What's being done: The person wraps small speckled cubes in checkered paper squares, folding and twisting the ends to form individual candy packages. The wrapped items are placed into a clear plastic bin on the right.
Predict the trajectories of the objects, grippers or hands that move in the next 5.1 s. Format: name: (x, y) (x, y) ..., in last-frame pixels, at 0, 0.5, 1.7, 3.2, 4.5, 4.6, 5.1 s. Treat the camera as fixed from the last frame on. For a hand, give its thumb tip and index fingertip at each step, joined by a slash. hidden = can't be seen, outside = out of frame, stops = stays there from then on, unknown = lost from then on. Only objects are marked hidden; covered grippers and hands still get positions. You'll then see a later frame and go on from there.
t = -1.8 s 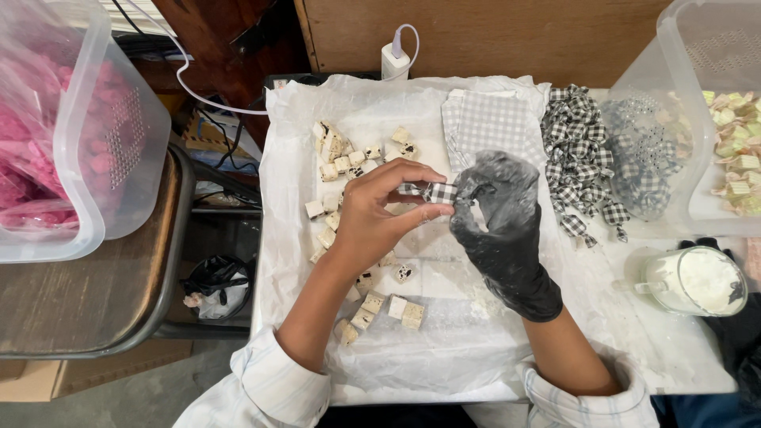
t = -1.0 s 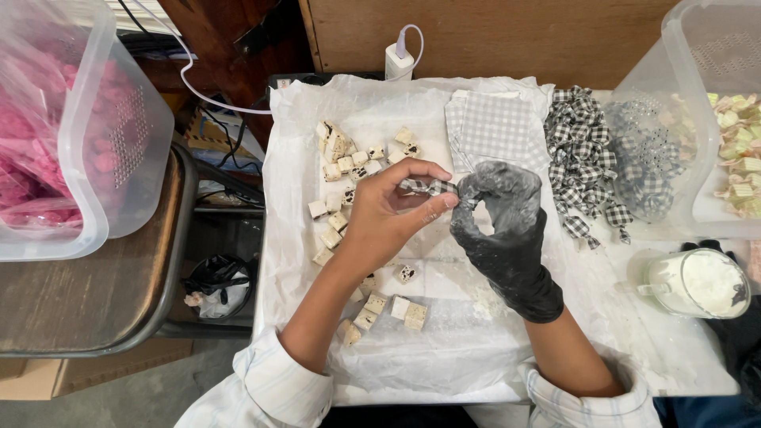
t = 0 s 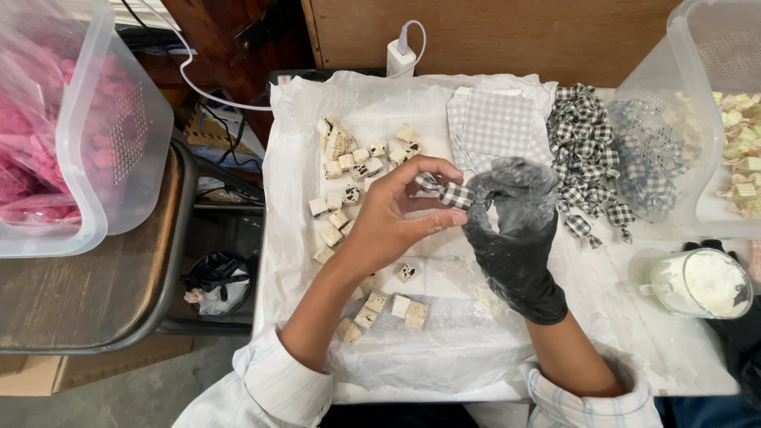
left hand: (464, 214)/(455, 176) (456, 207)/(442, 189) (457, 205)/(450, 181) (470, 223)/(463, 180) (458, 206)/(451, 171) (458, 202)/(454, 168) (462, 207)/(454, 164)
right hand: (472, 202)/(494, 176) (465, 201)/(492, 180) (461, 211)/(489, 182) (462, 197)/(517, 167) (463, 193)/(483, 175) (466, 199)/(494, 175) (472, 185)/(482, 177)

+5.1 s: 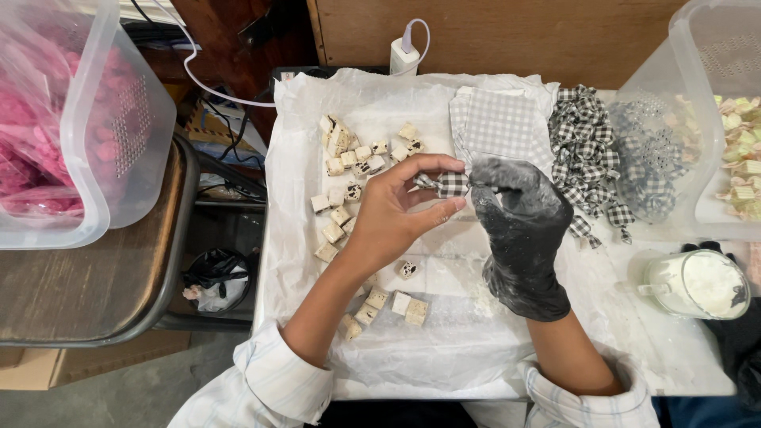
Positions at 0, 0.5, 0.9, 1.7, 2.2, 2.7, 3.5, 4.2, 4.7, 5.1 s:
left hand: (466, 204)/(458, 162) (465, 198)/(462, 166) (460, 204)/(464, 182) (456, 201)/(463, 178) (455, 191)/(435, 140) (453, 193)/(445, 150) (457, 202)/(445, 155) (427, 165)/(421, 127) (408, 151)/(413, 131) (410, 154)/(419, 136)
right hand: (474, 183)/(485, 176) (469, 200)/(501, 174) (469, 200)/(497, 166) (464, 194)/(493, 155) (439, 198)/(466, 167) (465, 192)/(479, 173) (448, 208)/(478, 171) (558, 158)/(506, 146) (471, 170)/(494, 121) (475, 170)/(486, 146)

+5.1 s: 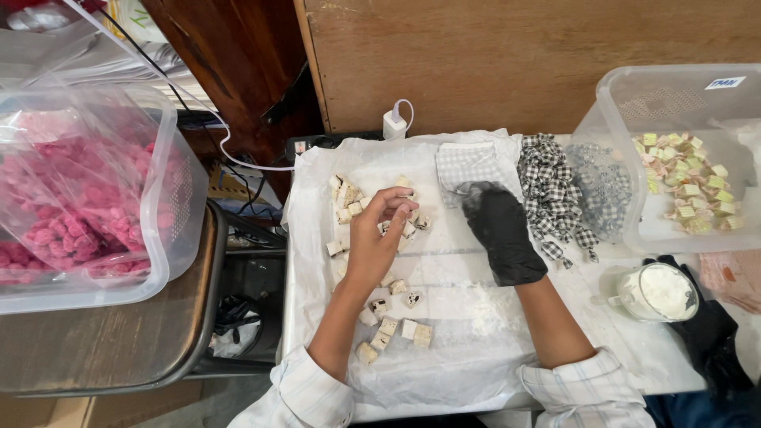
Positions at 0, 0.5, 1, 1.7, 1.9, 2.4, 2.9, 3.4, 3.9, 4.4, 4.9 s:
checkered paper square: (468, 168) (390, 186) (357, 175) (370, 174) (371, 174) (373, 174) (374, 181) stops
small speckled cube: hidden hidden (423, 219) (425, 216) (446, 208) (445, 221) (458, 210) (454, 227) (441, 248) stops
left hand: (405, 207)/(411, 193) (369, 201)/(381, 198) (335, 194)/(346, 183) (341, 197)/(351, 187) (342, 196)/(352, 187) (343, 195)/(354, 185) (346, 193)/(359, 183) stops
right hand: (461, 209)/(469, 188) (413, 221)/(419, 196) (411, 234)/(412, 199) (432, 208)/(428, 195) (441, 210)/(444, 190) (437, 231)/(434, 214) (452, 231)/(451, 194) (449, 216)/(453, 218) (455, 257)/(453, 243) (446, 244)/(446, 236) (436, 250)/(439, 229)

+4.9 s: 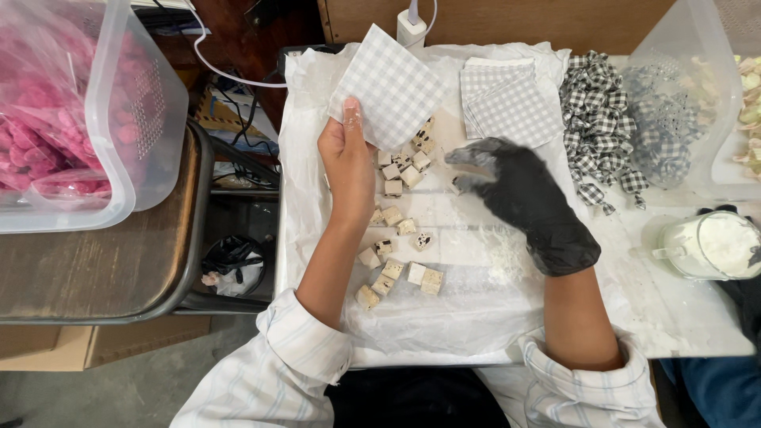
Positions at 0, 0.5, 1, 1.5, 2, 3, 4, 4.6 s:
checkered paper square: (386, 87) (390, 86) (391, 86) (387, 86) (387, 88) (442, 145) (455, 128) (449, 137)
small speckled cube: (460, 183) (451, 163) (441, 140) (441, 140) (451, 143) (450, 150) (461, 133) (450, 140)
left hand: (352, 110)/(368, 99) (353, 106)/(372, 94) (353, 118)/(370, 108) (347, 102)/(365, 121) (352, 109)/(369, 97) (413, 137)/(421, 159) (400, 114)/(447, 131) (403, 123)/(445, 132)
right hand: (454, 187)/(459, 163) (454, 180)/(447, 162) (471, 183)/(475, 180) (465, 181)/(462, 175) (441, 142)/(446, 123) (456, 129)/(493, 100) (445, 140)/(481, 112) (439, 153)/(473, 124)

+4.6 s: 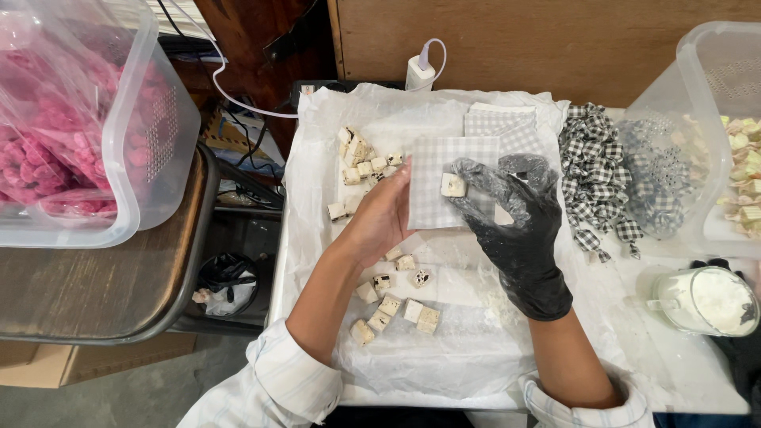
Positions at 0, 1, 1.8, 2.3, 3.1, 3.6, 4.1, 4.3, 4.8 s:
checkered paper square: (452, 181) (454, 183) (458, 184) (459, 184) (460, 171) (459, 172) (461, 158) (471, 165) (444, 171)
small speckled cube: (453, 184) (455, 186) (455, 187) hidden hidden hidden (447, 169) (458, 178) hidden
left hand: (409, 165)/(448, 175) (413, 169)/(449, 183) (412, 195)/(435, 179) (434, 192)/(448, 179) (449, 193)/(437, 138) (454, 203)/(449, 167) (448, 186)/(445, 167) (460, 196)/(456, 179) (448, 190)/(446, 176)
right hand: (441, 195)/(476, 170) (444, 201)/(474, 175) (451, 190)/(471, 178) (449, 201)/(477, 182) (445, 190)/(470, 173) (461, 188)/(477, 182) (464, 175)/(489, 159) (475, 189)/(480, 184) (445, 190)/(454, 166)

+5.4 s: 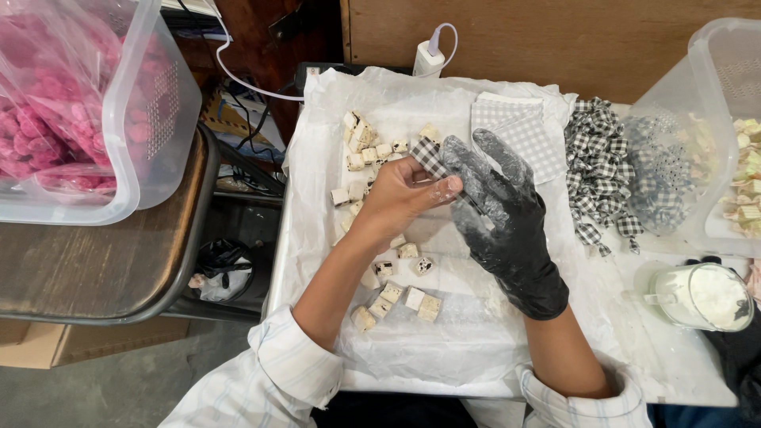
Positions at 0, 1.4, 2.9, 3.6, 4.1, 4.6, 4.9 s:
checkered paper square: (444, 172) (450, 176) (448, 177) (445, 192) (442, 186) (439, 177) (430, 180)
left hand: (452, 186)/(447, 179) (463, 186)/(454, 164) (469, 196)/(464, 160) (460, 208)/(463, 193) (451, 200)/(452, 178) stops
right hand: (439, 194)/(448, 167) (451, 190)/(481, 161) (467, 189)/(484, 178) (458, 201)/(463, 182) (450, 203)/(470, 176) (449, 198)/(463, 176) (446, 203)/(469, 187)

